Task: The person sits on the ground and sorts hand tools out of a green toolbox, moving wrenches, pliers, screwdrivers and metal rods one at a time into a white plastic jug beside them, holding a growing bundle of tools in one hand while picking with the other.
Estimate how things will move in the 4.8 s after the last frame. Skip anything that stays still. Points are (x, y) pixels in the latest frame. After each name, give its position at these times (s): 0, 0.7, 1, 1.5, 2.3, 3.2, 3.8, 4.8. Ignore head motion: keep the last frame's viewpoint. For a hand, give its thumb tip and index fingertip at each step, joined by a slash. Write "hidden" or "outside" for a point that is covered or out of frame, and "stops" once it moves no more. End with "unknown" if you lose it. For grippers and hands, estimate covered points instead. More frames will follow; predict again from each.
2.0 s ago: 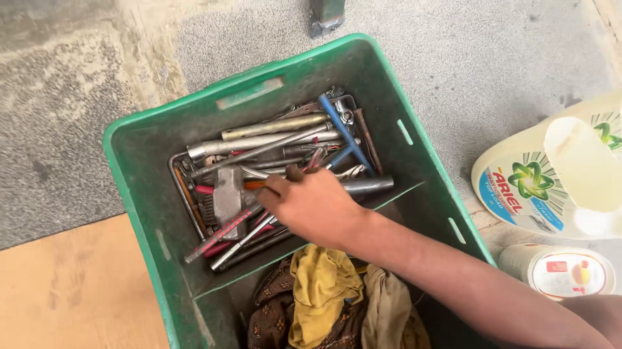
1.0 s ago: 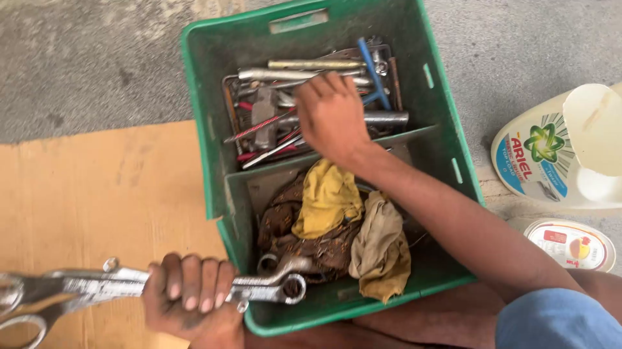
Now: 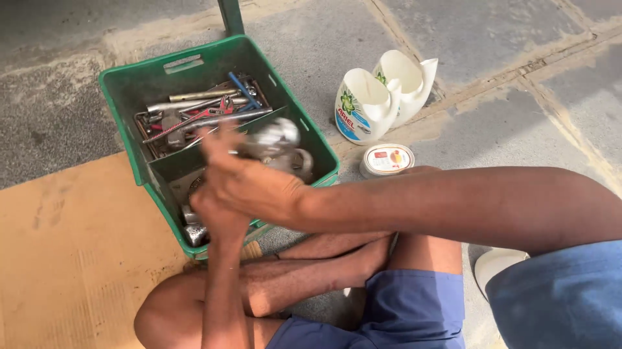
bundle of steel wrenches: (248, 170) (428, 33) (424, 52) (393, 51) (390, 54) (375, 59) (346, 73) (345, 73)
cut-open white Ariel jug: (364, 107) (364, 107) (364, 107) (364, 107) (348, 107) (338, 108) (340, 114) (334, 113)
left hand: (247, 176)/(230, 166) (242, 191)/(226, 180) (274, 205)/(255, 181) (278, 228)/(270, 197) (276, 225)/(271, 196) (278, 226)/(272, 196) (276, 222)/(269, 194) (275, 221)/(268, 195)
right hand: (239, 174)/(221, 166) (444, 34)/(453, 28) (442, 58)/(453, 54) (407, 49)/(416, 48) (396, 44)/(402, 35) (384, 51)/(380, 38) (355, 60)/(348, 60) (340, 74)/(346, 71)

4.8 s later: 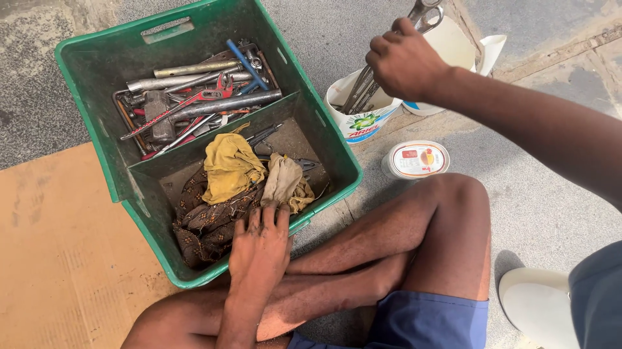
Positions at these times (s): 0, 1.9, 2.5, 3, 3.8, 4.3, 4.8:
green plastic toolbox: (209, 134) (209, 134) (209, 134) (209, 134) (189, 140) (147, 146) (157, 136)
bundle of steel wrenches: (384, 63) (381, 63) (386, 49) (587, 131) outside stops
cut-open white Ariel jug: (363, 107) (364, 99) (353, 112) (502, 141) (512, 186) stops
left hand: (288, 238)/(282, 209) (398, 164)/(378, 118) (354, 181)/(335, 126) (350, 175)/(326, 132) (267, 218)/(259, 217) (152, 228)/(152, 233) (19, 173)/(11, 195)
right hand: (377, 64)/(385, 61) outside/(430, 2) (386, 70)/(400, 65) (604, 137)/(600, 124) (581, 220)/(605, 220) (493, 237)/(500, 234) (294, 217)/(291, 186)

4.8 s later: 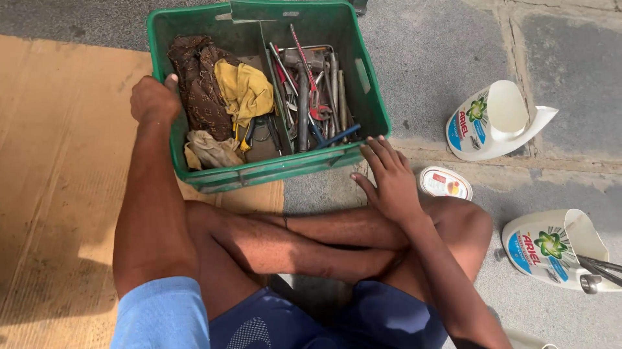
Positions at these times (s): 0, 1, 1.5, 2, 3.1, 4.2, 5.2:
green plastic toolbox: (267, 92) (270, 97) (276, 94) (281, 76) stops
steel-headed hammer: (304, 85) (304, 85) (331, 87) (257, 68) (266, 73) stops
grey metal rod: hidden hidden hidden hidden hidden (304, 83) (276, 107)
left hand: (175, 78)/(161, 92) (192, 78)/(169, 87) (187, 74)/(168, 86) (156, 51)/(165, 79) (180, 66)/(170, 80) (309, 103)/(302, 97) (256, 76)/(281, 92)
right hand: (358, 176)/(367, 150) (321, 123)/(331, 129) (322, 116)/(329, 122) (253, 95)/(264, 105) (303, 77)/(297, 50) (303, 54)/(312, 43) (315, 100)/(316, 105)

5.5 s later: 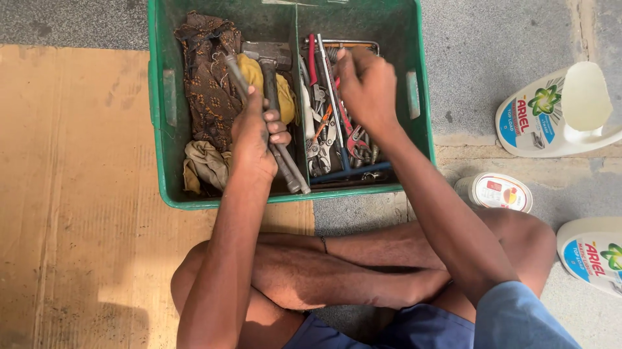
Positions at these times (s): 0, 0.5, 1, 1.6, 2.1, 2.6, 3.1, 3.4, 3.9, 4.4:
grey metal rod: (269, 126) (264, 123) (256, 115) (258, 117) (254, 117) stops
grey metal rod: (264, 131) (260, 126) (249, 118) (252, 119) (248, 118) (247, 119) (246, 121) (245, 119) (248, 124) hidden
silver locking pliers: (319, 147) (319, 147) (319, 147) (318, 151) (327, 163) stops
red-handled cutting pliers: (317, 80) (317, 80) (317, 80) (317, 80) (317, 80) (317, 80) (316, 78) (341, 59) (350, 72) (358, 83)
left hand: (251, 84)/(262, 104) (250, 84)/(257, 102) (243, 80)/(252, 98) (249, 80)/(255, 99) (249, 81)/(254, 95) (250, 81)/(254, 95) (245, 82)/(252, 94) (242, 80)/(248, 95) (239, 82)/(246, 93) (241, 81)/(242, 90)
right hand: (335, 59)/(337, 77) (318, 93)/(322, 87) (315, 81)/(308, 69) (307, 100)/(314, 77) (375, 80)/(384, 72) (332, 122)/(347, 125) (315, 96)/(333, 88) (333, 85)/(347, 76) (332, 71)/(333, 52) (364, 72)/(376, 69)

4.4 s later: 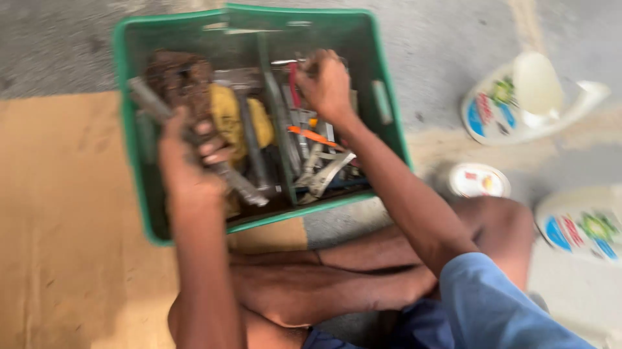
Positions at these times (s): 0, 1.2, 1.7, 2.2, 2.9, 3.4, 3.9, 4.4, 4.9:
grey metal rod: (197, 143) hidden (178, 154) (184, 170) (187, 172) (187, 169) (185, 169) (187, 169) (181, 161)
right hand: (303, 78)/(313, 73) (592, 280)/(595, 280) (302, 154)/(303, 132) (244, 100)/(237, 84) (246, 102)/(237, 79) (249, 95)/(238, 87) (245, 105)/(241, 83) (243, 114)/(240, 105) (237, 57)/(231, 51)

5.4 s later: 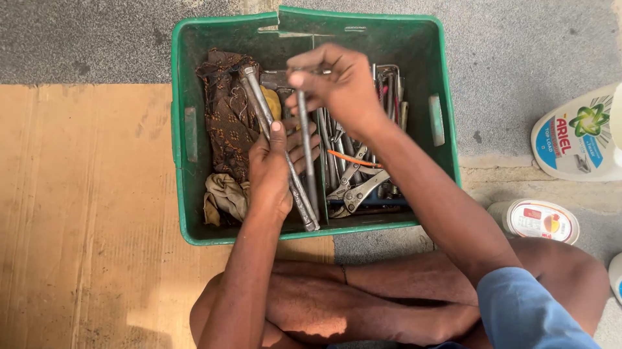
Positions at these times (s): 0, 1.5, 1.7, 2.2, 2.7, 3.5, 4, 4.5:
grey metal rod: (282, 148) (267, 155) (265, 153) (271, 147) (286, 139) (283, 148) (270, 149) (271, 145)
grey metal rod: (276, 152) (261, 158) (259, 157) (266, 153) (282, 144) (279, 152) (266, 155) (268, 152)
grey metal rod: (306, 145) (281, 157) (278, 157) (285, 152) (300, 145) (295, 154) (282, 153) (283, 152)
grey metal rod: hidden hidden hidden (388, 83) (313, 135) (291, 145) (278, 145) (277, 143)
left hand: (273, 122)/(294, 124) (261, 115)/(271, 133) (261, 114)/(269, 132) (277, 115)/(283, 125) (290, 113)/(311, 120) (292, 113)/(293, 125) (274, 115)/(277, 133) (289, 120)/(281, 129)
right hand: (296, 74)/(295, 64) (327, 102)/(323, 98) (339, 83)/(329, 72) outside (299, 52)/(296, 43) (324, 91)/(338, 75) (342, 86)/(343, 86) (331, 76)/(341, 75)

